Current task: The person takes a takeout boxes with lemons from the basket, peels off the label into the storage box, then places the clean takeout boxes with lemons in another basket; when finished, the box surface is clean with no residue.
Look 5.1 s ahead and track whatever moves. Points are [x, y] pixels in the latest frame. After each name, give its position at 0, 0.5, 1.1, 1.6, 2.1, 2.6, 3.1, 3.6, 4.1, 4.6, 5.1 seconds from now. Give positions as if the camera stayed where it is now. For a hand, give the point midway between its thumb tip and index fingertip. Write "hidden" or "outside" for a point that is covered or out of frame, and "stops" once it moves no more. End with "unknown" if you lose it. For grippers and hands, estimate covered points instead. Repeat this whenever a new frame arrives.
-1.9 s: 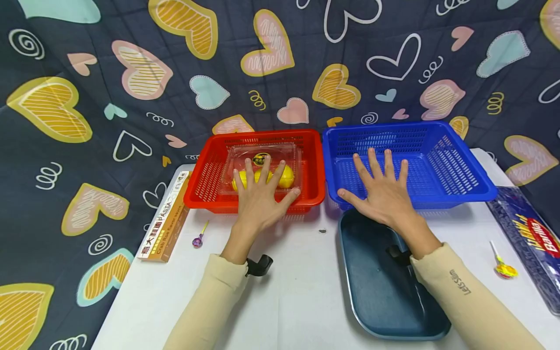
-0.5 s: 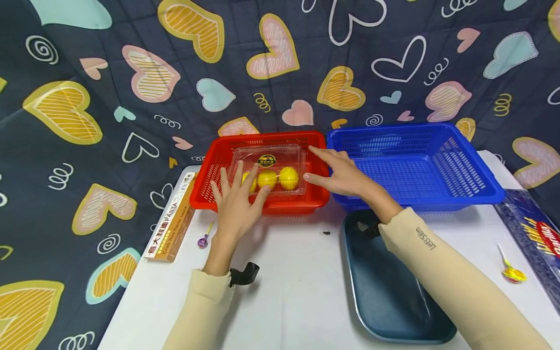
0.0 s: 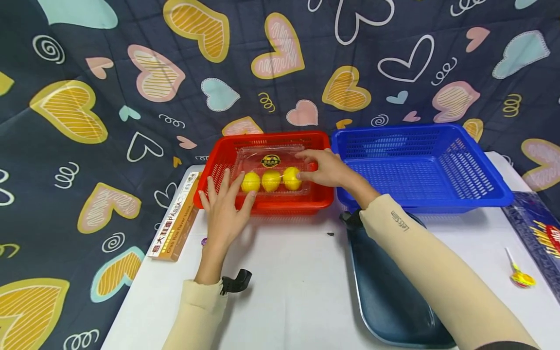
clear plastic takeout box of lemons: [272, 170] [272, 170] [272, 170] [272, 170] [268, 170] [264, 168] [264, 168] [266, 169] [271, 165] [276, 158] [284, 164]
round black and gold label sticker: [271, 160] [271, 160] [271, 160] [271, 160] [267, 160] [263, 159] [262, 159] [263, 160] [268, 157] [273, 148] [281, 154]
left hand: [245, 182] [225, 187] [210, 195] stops
right hand: [293, 166] [292, 165] [293, 165] [291, 160] [291, 161] [286, 157] [285, 155] [284, 154] [289, 149] [300, 138] [314, 143]

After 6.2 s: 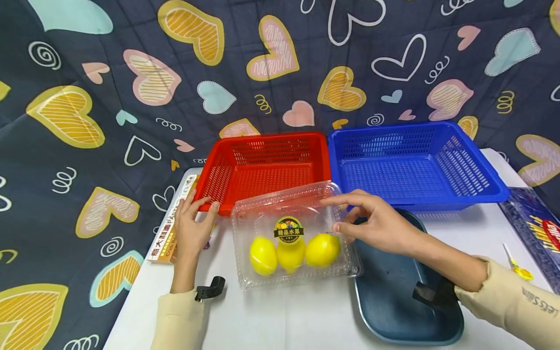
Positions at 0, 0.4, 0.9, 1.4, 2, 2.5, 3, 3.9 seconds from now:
clear plastic takeout box of lemons: [293, 235] [289, 257] [288, 258] [286, 259] stops
round black and gold label sticker: [288, 230] [284, 252] [284, 250] stops
left hand: [209, 201] [209, 201] [209, 200] [209, 200] [210, 199] [211, 200] [252, 231] [259, 249]
right hand: [324, 217] [317, 237] [318, 241] [319, 243] [317, 244] [319, 245] [316, 231] [275, 247]

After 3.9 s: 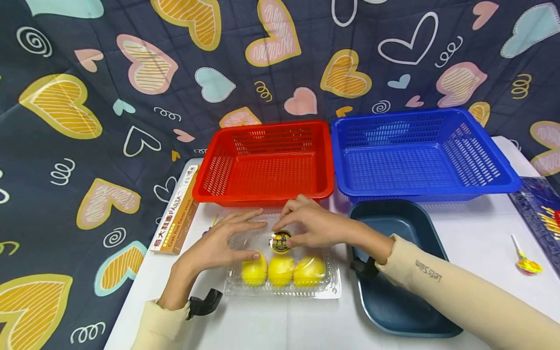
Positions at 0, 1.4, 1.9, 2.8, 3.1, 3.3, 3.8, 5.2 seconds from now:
round black and gold label sticker: [281, 242] [283, 245] [293, 230] [365, 226] [370, 232] [372, 238] [374, 239] [375, 242]
right hand: [276, 240] [278, 239] [286, 221] [359, 220] [363, 227] [364, 233] [369, 237] [384, 220]

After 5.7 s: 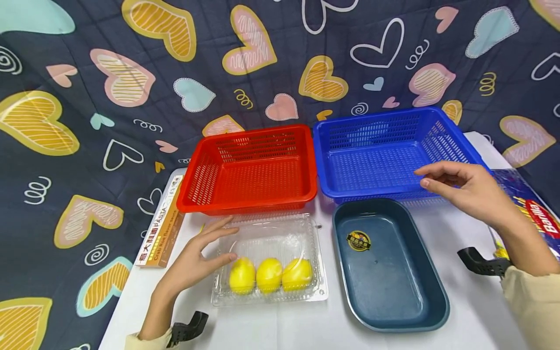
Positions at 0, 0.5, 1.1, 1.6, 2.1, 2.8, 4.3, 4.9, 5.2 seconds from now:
clear plastic takeout box of lemons: [270, 259] [270, 259] [270, 259] [269, 258] [264, 256] [271, 229] [357, 131] [375, 131] [385, 136]
left hand: [234, 244] [227, 244] [228, 242] [228, 238] [225, 232] [222, 202] [306, 116] [335, 111] [349, 115]
right hand: [416, 179] [446, 159] [457, 161] [459, 162] stops

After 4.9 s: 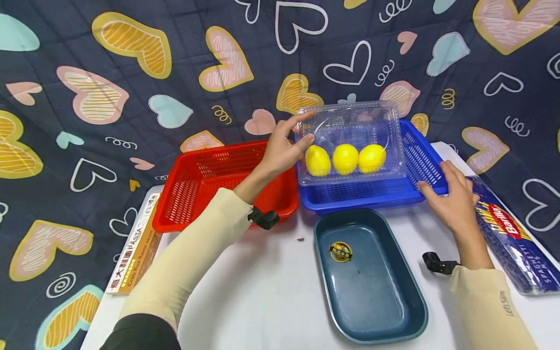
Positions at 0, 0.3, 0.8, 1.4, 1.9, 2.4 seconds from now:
clear plastic takeout box of lemons: [349, 143] [359, 147] [361, 155] [360, 157] [358, 160] [365, 163]
left hand: [311, 125] [324, 128] [333, 132] [333, 137] [328, 141] [335, 144]

